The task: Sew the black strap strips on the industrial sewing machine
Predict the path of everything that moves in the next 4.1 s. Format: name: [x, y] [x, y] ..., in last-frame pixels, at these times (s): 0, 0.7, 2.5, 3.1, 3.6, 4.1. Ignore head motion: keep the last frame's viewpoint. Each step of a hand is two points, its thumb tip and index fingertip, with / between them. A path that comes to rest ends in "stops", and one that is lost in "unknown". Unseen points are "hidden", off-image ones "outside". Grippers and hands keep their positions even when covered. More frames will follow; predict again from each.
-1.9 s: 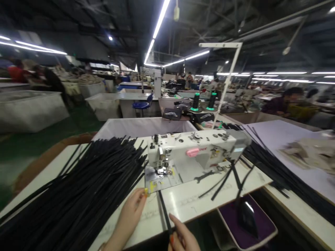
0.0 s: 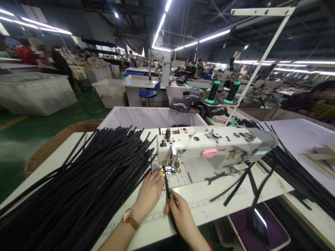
black strap strip: [168, 192] [168, 191] [169, 191] [161, 168] stops
black strap strip: hidden hidden [153, 158] [150, 167] stops
left hand: [161, 182]/[166, 176] [161, 182]/[166, 175] [150, 160]/[148, 163] [147, 166]/[144, 172] stops
right hand: [170, 197]/[165, 190] [170, 198]/[165, 192] [178, 199]/[171, 203] [157, 169]/[154, 174] [156, 168]/[154, 172] [157, 168]/[155, 171]

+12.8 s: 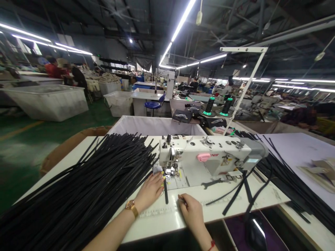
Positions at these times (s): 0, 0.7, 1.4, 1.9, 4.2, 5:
black strap strip: [166, 191] [164, 173] hidden hidden [156, 157] [164, 181]
left hand: [162, 186]/[166, 178] [162, 186]/[166, 178] [163, 164]/[166, 164] unknown

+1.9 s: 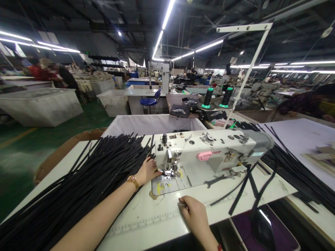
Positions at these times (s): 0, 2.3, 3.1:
black strap strip: hidden [154, 159] [164, 184]

